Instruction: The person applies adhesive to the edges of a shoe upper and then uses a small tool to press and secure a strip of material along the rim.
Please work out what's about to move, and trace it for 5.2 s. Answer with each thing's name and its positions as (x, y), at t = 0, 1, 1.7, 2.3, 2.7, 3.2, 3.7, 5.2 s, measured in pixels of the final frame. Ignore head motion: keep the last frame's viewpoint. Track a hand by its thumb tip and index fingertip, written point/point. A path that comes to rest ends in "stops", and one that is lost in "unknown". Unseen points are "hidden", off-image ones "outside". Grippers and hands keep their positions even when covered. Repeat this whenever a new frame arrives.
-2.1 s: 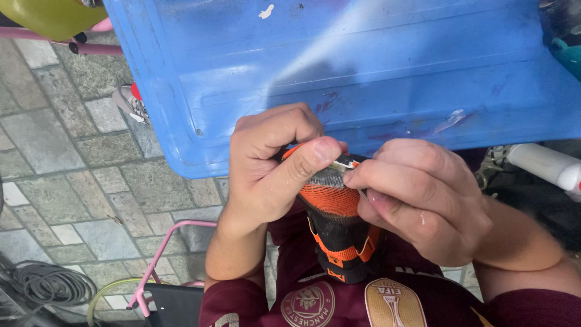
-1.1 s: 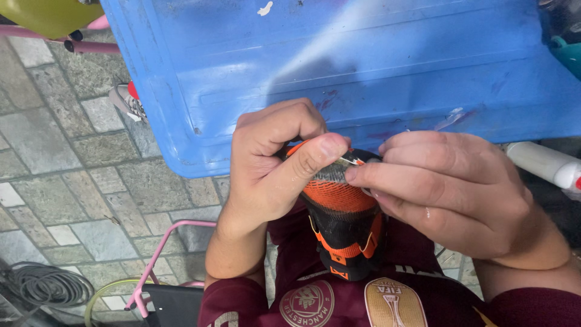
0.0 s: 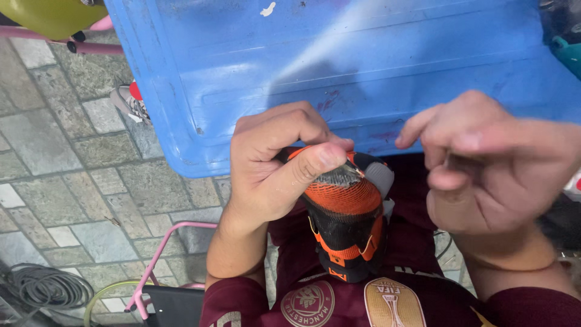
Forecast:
orange and black mesh shoe: (344, 211) (366, 208) (374, 198) (367, 203) (369, 198) (368, 193) stops
small yellow-handled blade: (451, 162) hidden hidden (405, 93) (398, 92) (393, 90) (391, 92) (403, 100)
left hand: (341, 148)/(330, 156) (363, 217)/(375, 193) (356, 178)/(338, 169) (345, 193)/(356, 163) (333, 206)/(353, 177) (347, 152)/(342, 145) (347, 153)/(334, 143) (338, 181)/(339, 162)
right hand: (427, 175)/(453, 135) (398, 176)/(485, 216) (356, 161)/(403, 129) (361, 147)/(434, 90) (377, 130)/(426, 88) (363, 128)/(417, 89) (361, 129)/(416, 88) (375, 139)/(431, 96)

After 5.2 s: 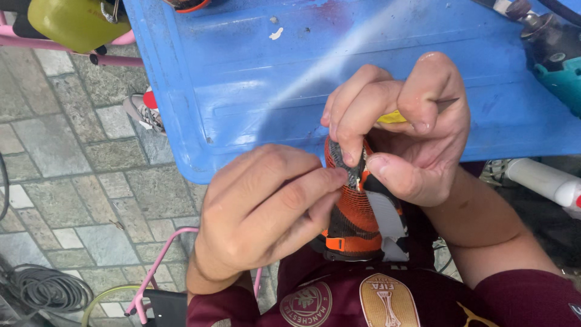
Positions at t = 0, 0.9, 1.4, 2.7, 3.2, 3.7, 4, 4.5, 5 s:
orange and black mesh shoe: (359, 200) (359, 200) (360, 200) (361, 197) (362, 216) (350, 203) (356, 206) (347, 210) (345, 208)
small yellow-handled blade: (392, 117) (390, 112) (393, 108) (397, 110) (401, 114) (437, 143) (405, 165) (377, 175) (370, 182)
left hand: (335, 188)/(336, 170) (337, 183)/(330, 161) (341, 164)/(330, 158) (348, 157)/(334, 149) (334, 175)/(311, 107) (351, 169)/(344, 140) (376, 200)/(366, 130) (341, 184)/(346, 140) (342, 188)/(349, 144)
right hand: (368, 151)/(416, 114) (357, 148)/(407, 109) (360, 145)/(416, 104) (363, 145)/(418, 107) (388, 163)/(425, 107) (432, 149)/(456, 121) (389, 176)/(417, 167) (376, 169)/(391, 169) (371, 186)/(380, 184)

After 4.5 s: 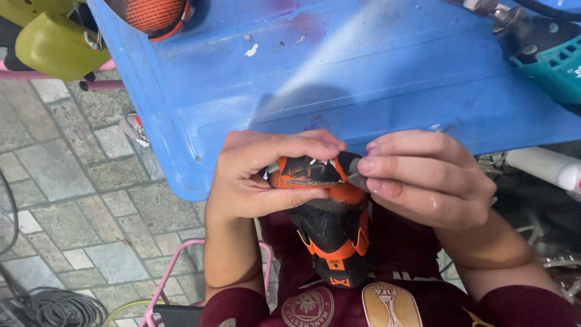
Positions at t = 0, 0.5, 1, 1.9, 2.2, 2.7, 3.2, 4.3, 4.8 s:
small yellow-handled blade: (360, 181) (354, 188) (360, 182) (348, 191) (349, 187) (353, 181) (381, 167) (351, 176) (355, 179)
left hand: (325, 192)/(326, 148) (326, 196)/(329, 151) (325, 196)/(328, 151) (324, 193)/(330, 151) (326, 189)/(332, 147) (330, 188)/(331, 148) (341, 195)/(332, 143) (332, 137)/(323, 150) (331, 142)/(321, 150)
right hand: (360, 175)/(373, 175) (356, 191)/(363, 191) (355, 191)/(360, 192) (362, 192)/(360, 187) (356, 194)/(358, 184) (353, 180)/(360, 172) (367, 179)/(392, 165) (349, 179)/(367, 175) (349, 184)/(375, 183)

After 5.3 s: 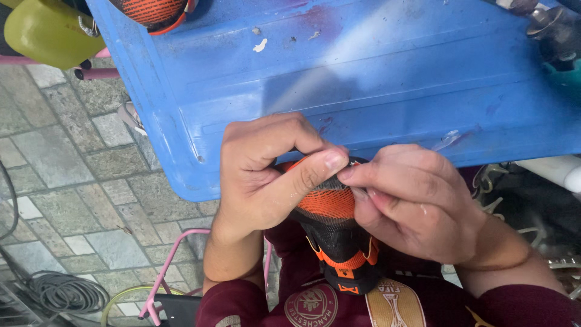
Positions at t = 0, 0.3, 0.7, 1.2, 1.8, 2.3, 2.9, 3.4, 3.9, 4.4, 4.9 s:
right hand: (354, 192)/(377, 193) (357, 188)/(381, 193) (355, 191)/(375, 190) (361, 190)/(380, 193) (356, 183)/(377, 187) (360, 175)/(380, 187) (362, 181)/(377, 184) (361, 185)/(376, 186) (357, 180)/(383, 186) (357, 178)/(371, 181) (359, 181)/(374, 185)

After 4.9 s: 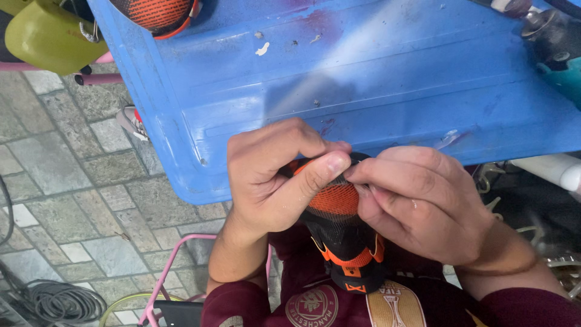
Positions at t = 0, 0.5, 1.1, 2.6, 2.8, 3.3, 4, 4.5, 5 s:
orange and black mesh shoe: (341, 222) (340, 226) (335, 230) (332, 233) (332, 233) (332, 232) (337, 228) stops
small yellow-handled blade: (365, 187) (389, 190) (354, 201) (347, 204) (349, 203) (347, 200) (352, 189) (354, 193) (350, 195)
left hand: (341, 156)/(332, 157) (339, 165)/(327, 165) (331, 179)/(324, 169) (328, 178)/(322, 173) (328, 177)/(322, 169) (329, 174)/(320, 170) (338, 166)/(324, 168) stops
right hand: (358, 185)/(373, 188) (375, 196)/(396, 188) (364, 203)/(367, 201) (359, 209)/(357, 207) (362, 206)/(360, 203) (361, 209)/(359, 203) (362, 188)/(366, 185) (361, 191)/(366, 189) (363, 201)/(362, 193)

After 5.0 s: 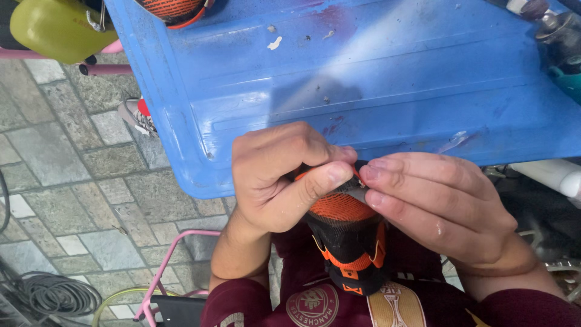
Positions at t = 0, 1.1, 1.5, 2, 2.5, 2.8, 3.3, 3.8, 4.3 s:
orange and black mesh shoe: (345, 225) (346, 224) (346, 223) (348, 231) (371, 230) (386, 226) (344, 245) stops
small yellow-handled blade: (360, 193) (359, 187) (364, 192) (404, 185) (406, 203) (412, 195) (384, 213) (372, 228) (364, 213)
left hand: (345, 165)/(331, 169) (342, 163)/(330, 164) (347, 165)/(337, 165) (342, 167)/(337, 161) (385, 189)/(379, 170) (398, 215)/(400, 174) (339, 154)/(339, 158) (341, 162)/(339, 174) (350, 164)/(356, 169)
right hand: (372, 199)/(372, 191) (366, 185)/(373, 178) (371, 180)/(377, 181) (398, 188)/(417, 181) (402, 204)/(424, 198) (414, 200)/(434, 189) (371, 219)/(399, 221) (364, 226)/(390, 227) (361, 216)/(384, 216)

